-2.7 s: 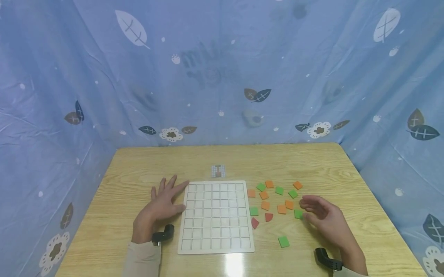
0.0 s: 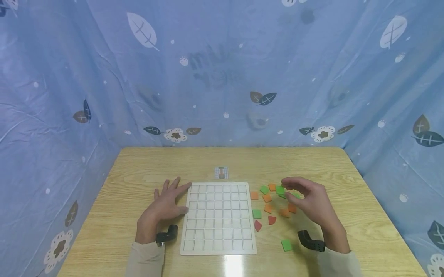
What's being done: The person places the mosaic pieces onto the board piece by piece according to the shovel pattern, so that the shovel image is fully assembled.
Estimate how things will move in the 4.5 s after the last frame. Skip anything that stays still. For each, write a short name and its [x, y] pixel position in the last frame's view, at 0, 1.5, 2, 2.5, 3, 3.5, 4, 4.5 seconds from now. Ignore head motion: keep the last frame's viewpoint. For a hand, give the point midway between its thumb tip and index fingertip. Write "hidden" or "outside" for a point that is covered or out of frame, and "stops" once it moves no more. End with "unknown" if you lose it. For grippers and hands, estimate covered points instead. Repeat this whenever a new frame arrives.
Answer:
green square tile: [280, 190] [217, 181] [210, 187] stops
right hand: [286, 189] [220, 180] [212, 185] [212, 187] [212, 186] [213, 186] [232, 193] [268, 209]

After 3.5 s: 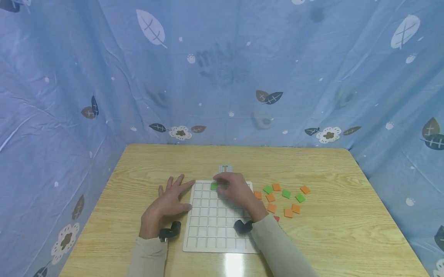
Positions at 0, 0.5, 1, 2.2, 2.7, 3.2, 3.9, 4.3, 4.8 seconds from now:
green square tile: [290, 245] [290, 245] [290, 245] [290, 245] [290, 245] [290, 245] [290, 244] [290, 234] [276, 211]
right hand: [217, 185] [236, 191] [272, 208] [292, 243] [291, 246] [291, 248] [291, 246] [293, 235] [280, 211]

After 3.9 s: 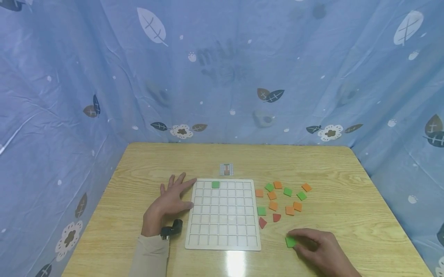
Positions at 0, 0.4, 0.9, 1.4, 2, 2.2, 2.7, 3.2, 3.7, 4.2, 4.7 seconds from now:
green square tile: [291, 242] [292, 231] [277, 208] [263, 195] [247, 181] [242, 178] [231, 178] [226, 182] [223, 185] stops
right hand: [293, 243] [294, 233] [282, 209] [268, 195] [251, 181] [245, 178] [234, 178] [228, 181] [225, 183] [224, 183] [242, 185]

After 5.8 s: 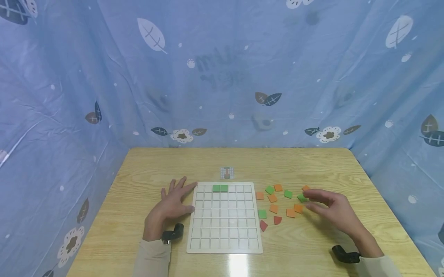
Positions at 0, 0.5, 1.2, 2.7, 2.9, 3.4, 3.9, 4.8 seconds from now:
green square tile: [302, 198] [302, 198] [302, 198] [294, 194] [287, 189] [269, 183] [254, 180] [235, 183]
right hand: [308, 200] [308, 197] [304, 197] [299, 194] [293, 190] [274, 184] [257, 179] [238, 183]

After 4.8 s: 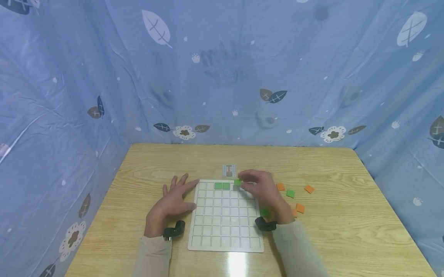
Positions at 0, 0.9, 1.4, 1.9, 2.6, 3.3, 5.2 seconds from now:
right hand: [240, 182] [235, 185] [236, 185] [251, 191] [296, 207] [312, 211] [308, 204]

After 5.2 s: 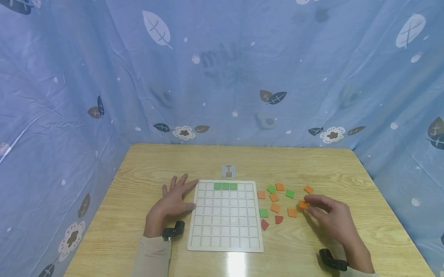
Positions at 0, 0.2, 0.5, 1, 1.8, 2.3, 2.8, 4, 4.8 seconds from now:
orange square tile: [303, 205] [301, 199] [291, 191] [266, 183] [239, 183] [233, 188] [226, 193] stops
right hand: [307, 204] [305, 200] [295, 192] [271, 183] [243, 184] [234, 189] [228, 193] [226, 194] [233, 194]

